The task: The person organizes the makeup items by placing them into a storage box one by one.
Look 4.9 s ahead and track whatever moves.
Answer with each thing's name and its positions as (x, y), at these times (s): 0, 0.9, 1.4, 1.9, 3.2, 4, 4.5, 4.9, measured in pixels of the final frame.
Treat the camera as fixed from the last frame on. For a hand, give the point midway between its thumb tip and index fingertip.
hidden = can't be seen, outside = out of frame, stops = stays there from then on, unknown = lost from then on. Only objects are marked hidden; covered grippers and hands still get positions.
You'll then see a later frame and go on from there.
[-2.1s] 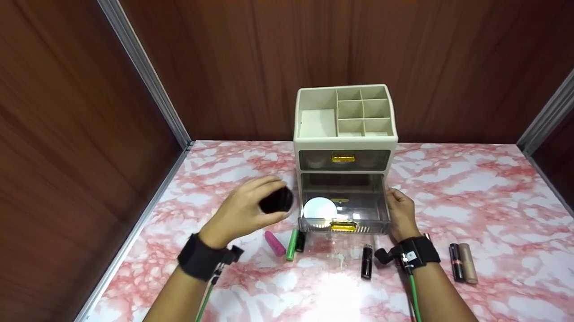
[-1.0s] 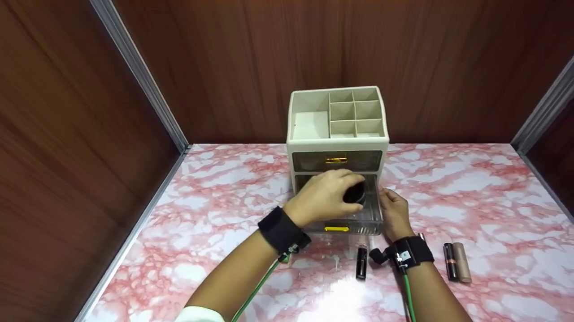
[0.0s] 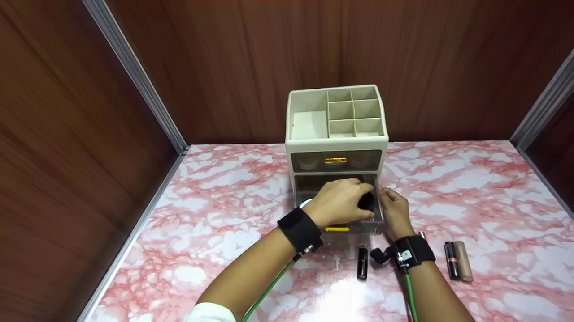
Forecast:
round black compact: (366, 201) (363, 207) (342, 199) stops
clear drawer with gold handle: (341, 225) (341, 225) (341, 225) (341, 225) (341, 225) (332, 211) (332, 205) (332, 199)
left hand: (377, 200) (378, 199) (350, 195) (300, 188) (296, 236) (300, 232) (297, 225) (300, 218)
right hand: (379, 185) (379, 186) (380, 186) (380, 186) (388, 234) (383, 232) (380, 226) (379, 217)

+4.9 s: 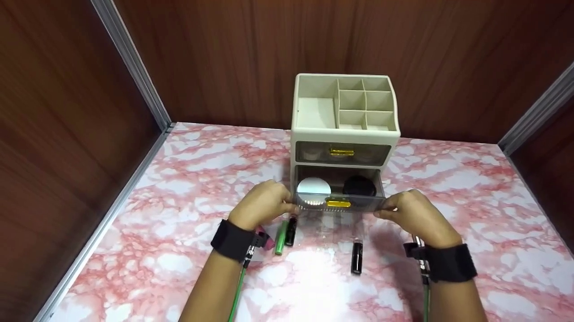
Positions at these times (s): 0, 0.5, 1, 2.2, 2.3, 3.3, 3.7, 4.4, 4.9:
clear drawer with gold handle: (338, 193) (338, 186) (337, 183) (337, 175) stops
left hand: (299, 210) (299, 196) (298, 178) (299, 175) (298, 175) (298, 166) stops
right hand: (380, 213) (378, 199) (379, 182) (376, 180) (376, 180) (357, 193) (343, 193) (341, 192) (341, 202)

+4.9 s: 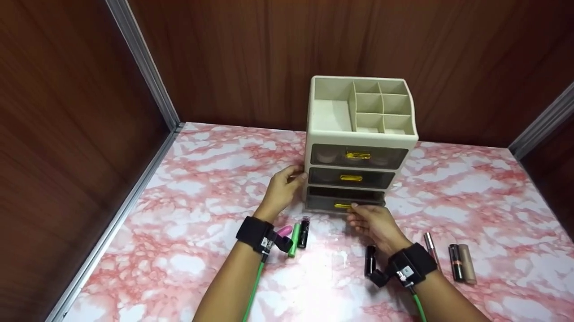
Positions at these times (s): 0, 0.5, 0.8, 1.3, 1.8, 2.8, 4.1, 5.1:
clear drawer with gold handle: (344, 201) (345, 206) (345, 209) (346, 214) (345, 218) stops
right hand: (353, 205) (355, 214) (356, 218) (356, 227) (355, 235) (355, 240) (382, 249) (438, 273)

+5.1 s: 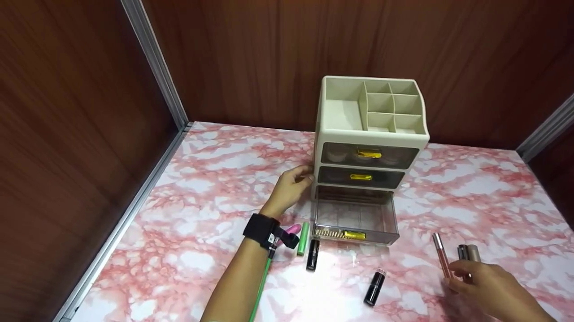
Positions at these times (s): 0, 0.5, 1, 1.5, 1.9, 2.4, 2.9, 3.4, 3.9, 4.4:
pink lip pencil with silver cap: (443, 259) (443, 259) (440, 257) (433, 257) (435, 248) (419, 219) (380, 211) (353, 204) (343, 201) (336, 201)
right hand: (447, 273) (456, 274) (450, 278) (445, 279) (447, 270) (432, 239) (397, 225) (370, 214) (356, 209) (344, 207)

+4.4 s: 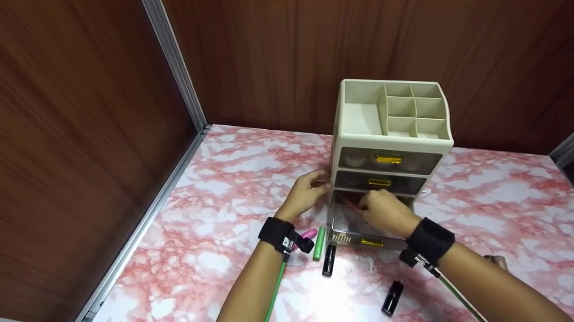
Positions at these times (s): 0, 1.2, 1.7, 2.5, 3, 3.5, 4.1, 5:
pink lip pencil with silver cap: (353, 207) (339, 212) (336, 215) stops
black lipstick with clear tip: (393, 298) (393, 298) (393, 298) (393, 298) (393, 299) (395, 300) (401, 288) (387, 243)
right hand: (361, 213) (342, 222) (345, 221) (390, 241) (394, 278) (392, 289) (392, 281) (380, 227)

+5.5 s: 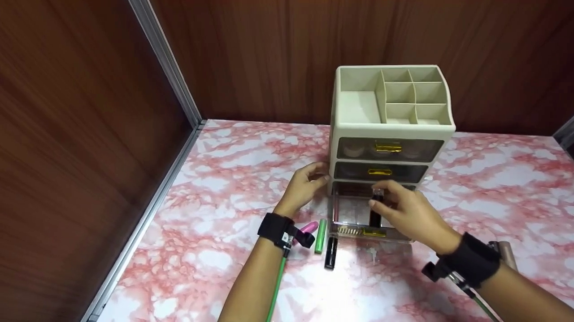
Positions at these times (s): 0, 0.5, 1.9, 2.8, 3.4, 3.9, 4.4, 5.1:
black lipstick with clear tip: (376, 209) (365, 202) (348, 211) (343, 211) stops
black lipstick with clear tip: (331, 252) (331, 252) (331, 252) (331, 252) (331, 252) (332, 255) (338, 260) (344, 259)
right hand: (374, 194) (366, 186) (347, 202) (349, 204) (343, 232) (335, 251) (336, 260) (340, 262)

